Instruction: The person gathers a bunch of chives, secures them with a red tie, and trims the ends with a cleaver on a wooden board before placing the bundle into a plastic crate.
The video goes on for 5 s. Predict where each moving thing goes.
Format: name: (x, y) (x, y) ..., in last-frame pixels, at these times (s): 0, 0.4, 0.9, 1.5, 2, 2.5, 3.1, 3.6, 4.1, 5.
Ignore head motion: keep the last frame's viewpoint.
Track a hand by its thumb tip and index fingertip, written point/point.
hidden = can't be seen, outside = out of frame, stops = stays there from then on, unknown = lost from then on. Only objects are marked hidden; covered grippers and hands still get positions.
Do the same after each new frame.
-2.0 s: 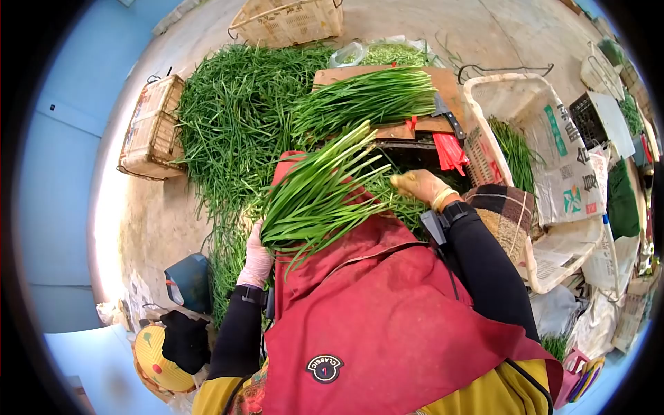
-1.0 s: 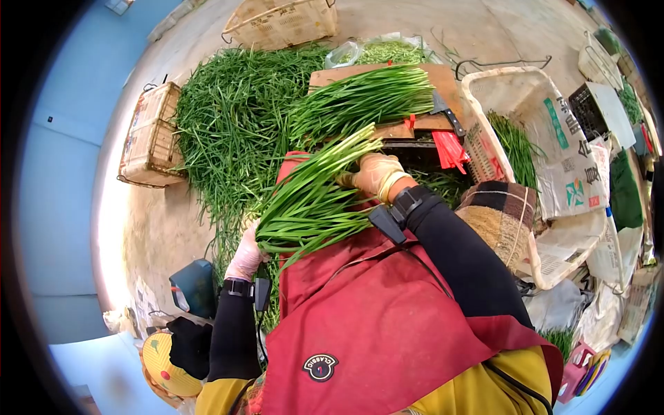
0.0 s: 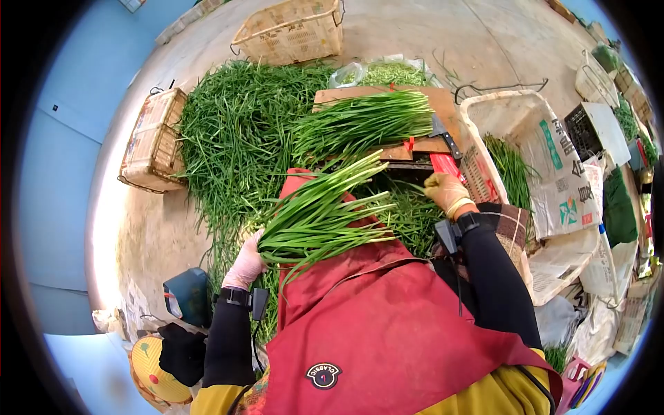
bunch of green chives: (317, 216) (321, 218) (334, 230) (330, 237) (336, 235) (334, 236) (336, 234) (335, 235) (336, 234) (341, 230)
left hand: (273, 247)/(278, 230) (269, 241)/(266, 214) (268, 250)/(287, 230) (272, 254)/(293, 243) (274, 253)/(293, 244) (271, 256)/(291, 246) (270, 258)/(293, 246) (274, 262)/(291, 248) (274, 264)/(290, 249) (299, 309)/(315, 285)
right hand: (425, 187)/(426, 185) (371, 181)/(362, 185) (404, 219)/(398, 208) (353, 211)/(353, 183) (389, 200)/(397, 186) (421, 199)/(416, 191) (398, 186)/(397, 189) (417, 196)/(415, 198) (403, 196)/(400, 195) (368, 169)/(348, 171)

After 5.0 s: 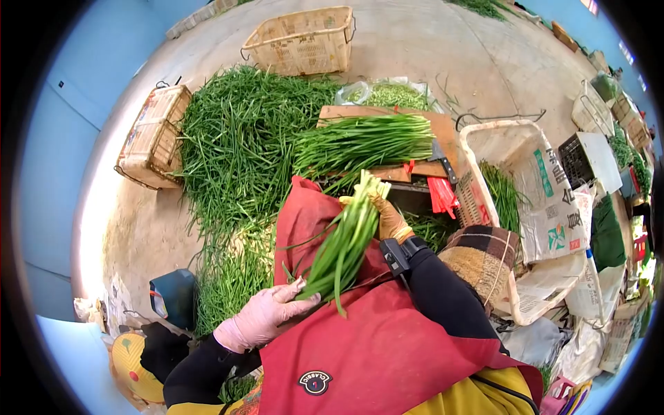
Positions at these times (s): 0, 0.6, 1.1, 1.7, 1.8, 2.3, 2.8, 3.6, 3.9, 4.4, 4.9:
bunch of green chives: (343, 244) (345, 257) (350, 259) (352, 216) (349, 228) (349, 234) (369, 255) (446, 205) (481, 198) (479, 196) (446, 184)
left hand: (297, 318)/(315, 295) (332, 230)/(351, 205) (353, 264)/(367, 258) (369, 223)/(363, 188) (366, 221)/(362, 196) (345, 209)/(355, 211) (366, 231)/(374, 241) (378, 227)/(407, 207) (321, 209)/(330, 197) (322, 171)/(326, 145) (416, 191)/(431, 155)
right hand: (373, 188)/(352, 188) (375, 204)/(353, 185) (425, 153)/(398, 150) (373, 207)/(360, 190) (372, 209)/(363, 191) (383, 216)/(373, 197) (395, 215)/(380, 187) (528, 180)/(521, 171) (578, 211)/(578, 200) (579, 216)/(578, 203) (514, 160)/(509, 147)

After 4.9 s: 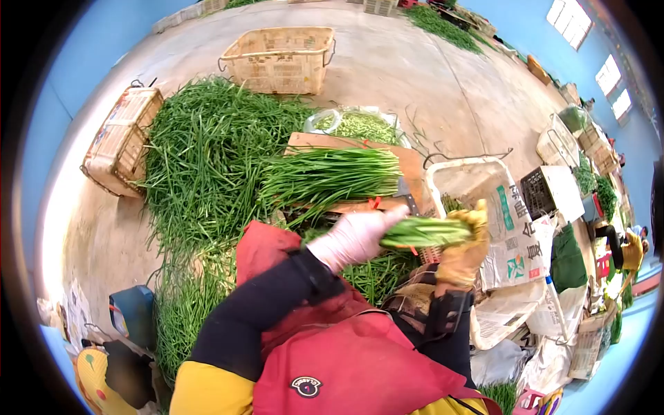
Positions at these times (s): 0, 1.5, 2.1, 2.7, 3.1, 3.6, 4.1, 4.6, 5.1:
bunch of green chives: (415, 231) (334, 163) (330, 163) (324, 163) (319, 160) (318, 163) (315, 168) (313, 169) (325, 163)
red tie: (376, 203) (376, 203) (376, 203) (376, 203) (369, 200) (368, 199) (369, 192) stops
left hand: (385, 236)/(403, 203) (361, 184)/(369, 150) (368, 177)/(364, 142) (368, 178)/(363, 145) (368, 177)/(359, 143) (366, 178)/(356, 149) (365, 177)/(358, 150) (364, 175)/(368, 142) (367, 176)/(371, 147)
right hand: (483, 212)/(479, 199) (364, 176)/(361, 172) (395, 141)/(395, 148) (376, 145)/(378, 136) (365, 146)/(367, 147) (364, 145)/(365, 141) (365, 155)/(363, 153) (368, 159)/(363, 155) (367, 184)/(371, 184)

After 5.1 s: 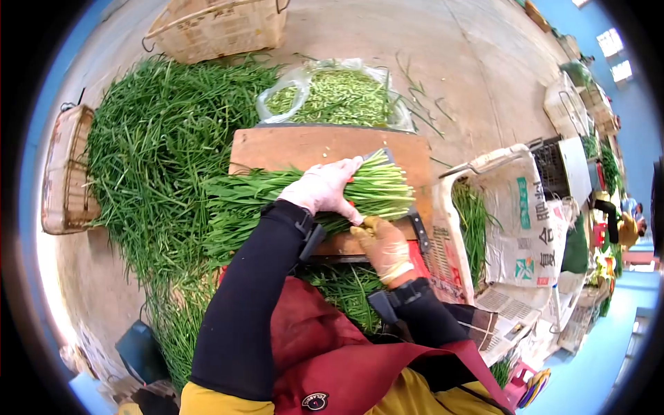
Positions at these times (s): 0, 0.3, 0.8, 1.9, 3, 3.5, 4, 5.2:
bunch of green chives: (285, 199) (288, 197) (277, 200) (280, 204) (282, 208) (280, 213) (274, 211) (273, 217)
red tie: (352, 204) (360, 218) (353, 190) (352, 182) hidden (355, 186) (361, 209) (351, 208)
left hand: (355, 217)/(359, 156) (353, 217)/(352, 153) (345, 209)/(351, 166) (353, 206)/(350, 172) (358, 227)/(353, 169) (356, 227)/(352, 170) (349, 227)/(350, 178) (358, 231)/(347, 173)
right hand: (356, 227)/(362, 221) (356, 225)/(358, 220) (346, 192)/(345, 188) (347, 188)/(351, 171) (355, 186)/(357, 179) (410, 216)/(404, 206) (359, 216)/(355, 209) (485, 183)/(485, 188)

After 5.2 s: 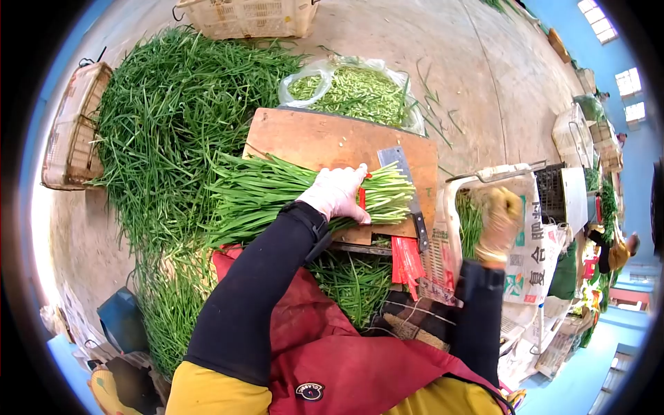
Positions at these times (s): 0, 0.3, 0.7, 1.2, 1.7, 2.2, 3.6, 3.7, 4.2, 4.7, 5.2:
bunch of green chives: (285, 194) (287, 194) (286, 194) (288, 195) (283, 193) (283, 195) (310, 203) (306, 204) (287, 194) (302, 206) (288, 195)
red tie: (362, 196) (362, 198) (366, 198) (364, 199) (365, 201) (364, 206) (364, 210) (364, 210) (366, 213) (368, 209) (367, 207)
left hand: (365, 219)/(362, 164) (364, 220)/(362, 167) (365, 219)/(363, 167) (365, 220)/(362, 166) (368, 217)/(362, 168) (366, 221)/(366, 173) (320, 124)/(314, 136) (312, 120)/(303, 132) (363, 201)/(359, 195) (211, 138)/(208, 153) (370, 220)/(365, 167)
right hand: (490, 190)/(489, 194) (423, 238)/(420, 221) (395, 207)/(392, 197) (404, 233)/(415, 239) (363, 181)/(365, 176) (369, 206)/(372, 196) (364, 190)/(363, 183) (364, 191)/(362, 184) (369, 183)/(364, 186) (365, 182)/(363, 186) (362, 187)/(364, 186)

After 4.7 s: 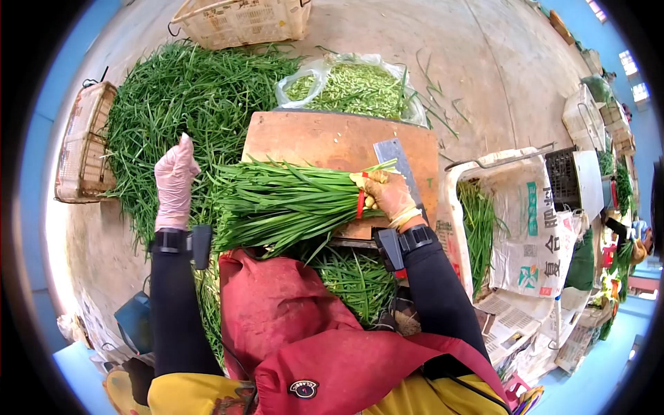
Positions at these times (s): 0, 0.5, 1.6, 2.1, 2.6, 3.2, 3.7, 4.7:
bunch of green chives: (296, 202) (282, 193) (276, 182) (277, 180) (288, 178) (258, 189) (256, 192) (260, 185)
red tie: (361, 202) (361, 200) (325, 174) (323, 177) (318, 176) (322, 177) (320, 177) (315, 169)
cleaver with black handle: (400, 171) (400, 171) (411, 168) (385, 158) (372, 175) (389, 172) stops
left hand: (203, 144)/(202, 158) (365, 213)/(358, 160) (337, 199)/(322, 146) (334, 199)/(327, 143) (334, 202)/(322, 145) (330, 199)/(320, 155) (325, 193)/(317, 150) (323, 182)/(313, 161)
right hand: (356, 175)/(356, 179) (354, 181)/(356, 179) (406, 203)/(410, 182) (385, 197)/(390, 177) (383, 211)/(385, 186) (362, 173)/(352, 157) (320, 186)/(321, 177) (320, 169)/(321, 165)

